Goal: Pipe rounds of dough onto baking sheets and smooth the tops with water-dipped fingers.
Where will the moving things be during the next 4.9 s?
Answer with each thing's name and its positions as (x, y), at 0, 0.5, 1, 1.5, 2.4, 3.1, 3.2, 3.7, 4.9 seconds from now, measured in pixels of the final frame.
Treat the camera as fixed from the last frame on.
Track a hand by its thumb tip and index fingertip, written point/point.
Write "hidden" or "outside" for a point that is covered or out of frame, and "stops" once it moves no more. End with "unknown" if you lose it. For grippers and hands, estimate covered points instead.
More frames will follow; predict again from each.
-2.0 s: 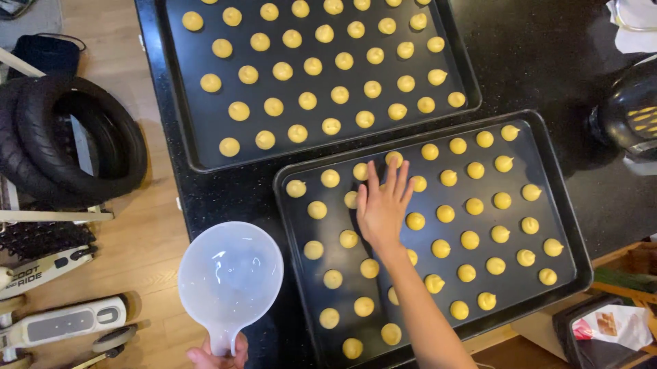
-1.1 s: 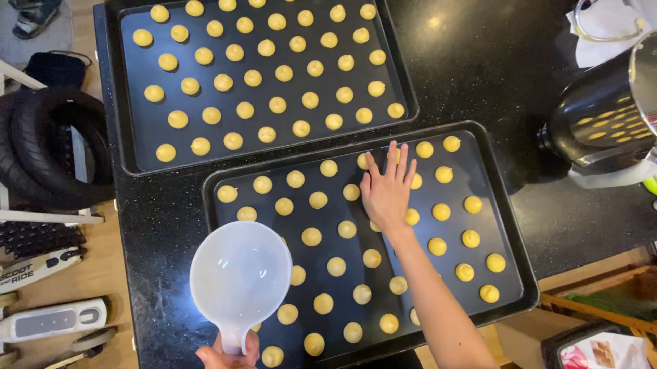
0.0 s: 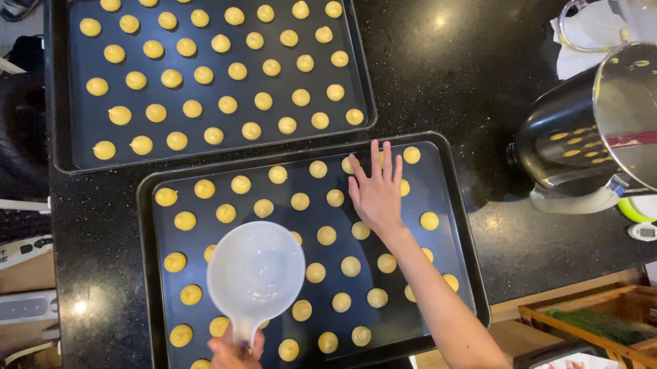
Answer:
white plastic measuring cup with handle: (256, 273) (259, 267) (262, 271) (256, 279) (197, 314) (222, 304) (228, 302) (144, 344) outside
left hand: (207, 347)/(254, 324) (207, 347)/(262, 317) (216, 352)/(266, 315) (211, 364)/(264, 329) outside/(211, 359) outside/(199, 344) outside/(205, 345) outside outside
right hand: (352, 180)/(352, 156) (387, 173)/(387, 150) (418, 170)/(423, 147) (411, 201)/(410, 179) (346, 215)/(346, 188) outside/(193, 335) outside/(200, 345) (292, 214)/(288, 194) (197, 238)/(198, 212)

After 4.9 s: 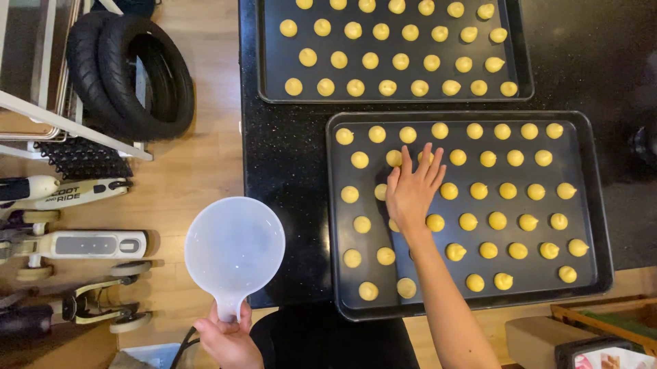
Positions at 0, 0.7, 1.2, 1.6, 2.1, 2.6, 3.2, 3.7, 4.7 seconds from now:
white plastic measuring cup with handle: (234, 248) (228, 245) (270, 256) (311, 269) (291, 277) (311, 274) (333, 270) (346, 270) (391, 262)
left hand: (194, 324)/(233, 289) (180, 317)/(230, 292) (218, 319)/(253, 293) (262, 333)/(295, 304) (256, 354)/(290, 319) (278, 352)/(299, 311) (302, 347)/(319, 307) (321, 350)/(329, 311) (369, 336)/(374, 301)
right hand: (391, 171)/(396, 149) (353, 218)/(352, 191) (344, 260)/(346, 225) (404, 241)/(393, 215) (423, 206)/(424, 185) (459, 207)/(465, 187) (491, 209)/(498, 187) (526, 211)/(535, 189) (564, 217)/(574, 196)

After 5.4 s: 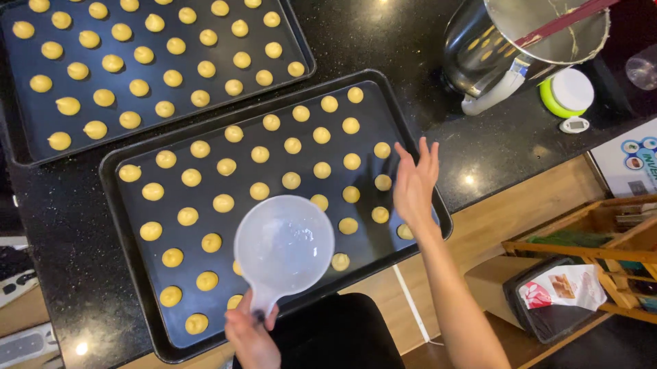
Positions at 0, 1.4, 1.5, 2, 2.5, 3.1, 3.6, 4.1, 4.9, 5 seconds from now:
white plastic measuring cup with handle: (283, 246) (183, 299) (167, 304) (83, 333) (68, 339) (45, 358) outside outside outside outside
left hand: (225, 316)/(264, 283) outside/(188, 346) outside/(167, 347) outside outside outside outside outside outside outside
right hand: (401, 165)/(397, 145) (350, 217)/(351, 192) (336, 223)/(335, 196) (288, 241)/(290, 213) (249, 257)/(247, 229) outside (180, 275)/(188, 249) (148, 285)/(147, 260) (172, 326)/(171, 295) (183, 320)/(182, 290)

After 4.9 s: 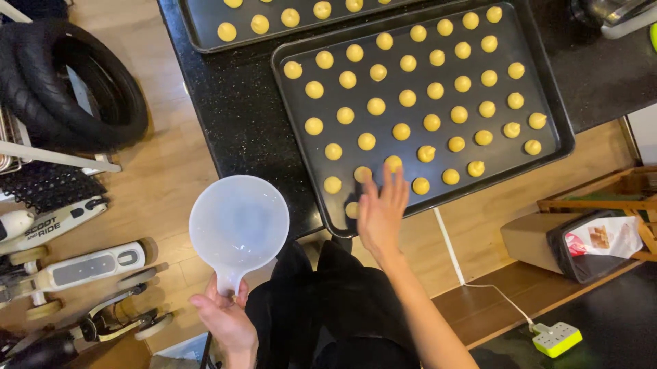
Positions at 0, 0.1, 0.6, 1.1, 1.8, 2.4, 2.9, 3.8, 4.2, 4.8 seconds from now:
white plastic measuring cup with handle: (239, 224) (246, 223) (265, 218) (296, 209) (356, 196) (425, 192) (342, 200) (339, 195) (360, 196) (355, 213)
left hand: (190, 299)/(237, 264) (197, 297)/(241, 262) (223, 295)/(264, 261) (262, 284)/(288, 249) (331, 262)/(347, 239) (392, 238)/(402, 226) (318, 262)/(325, 238) (314, 259)/(332, 237) (336, 257)/(344, 229) (331, 281)/(341, 250)
right hand: (360, 198)/(360, 171) (369, 193)/(370, 167) (402, 177)/(403, 153) (441, 167)/(443, 145) (477, 163)/(483, 136) (553, 160)/(538, 136) (520, 145)/(522, 126) (572, 148)/(578, 129) (540, 157)/(549, 136) (495, 180)/(492, 162)

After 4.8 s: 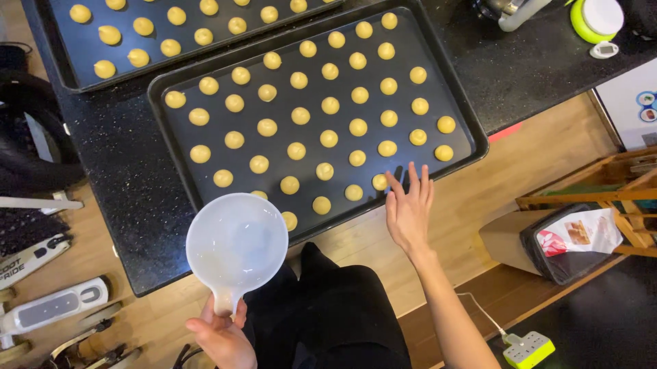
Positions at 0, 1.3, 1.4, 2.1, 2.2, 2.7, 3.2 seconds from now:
white plastic measuring cup with handle: (236, 244) (115, 320) (114, 319) (0, 301) outside outside outside
left hand: (187, 326)/(227, 284) outside/(141, 359) outside/(140, 357) outside/(16, 348) outside outside outside
right hand: (389, 193)/(387, 174) (358, 210)/(357, 189) (349, 215)/(346, 193) (270, 246)/(277, 220) (267, 246)/(273, 222) (227, 261)/(235, 240) outside

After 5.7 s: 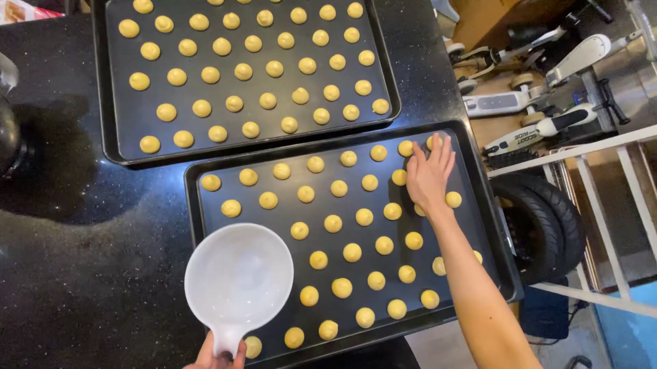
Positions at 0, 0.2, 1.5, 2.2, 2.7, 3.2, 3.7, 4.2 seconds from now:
white plastic measuring cup with handle: hidden (263, 266) (237, 291) (178, 305) (169, 303) (144, 296) (117, 299) (140, 297)
right hand: (414, 159)/(417, 141) (415, 177)/(412, 144) (346, 167)/(345, 146) (302, 175)/(301, 153) (270, 185)/(269, 162) (129, 297)/(130, 263) (191, 189)/(194, 172) (245, 207)/(253, 182)

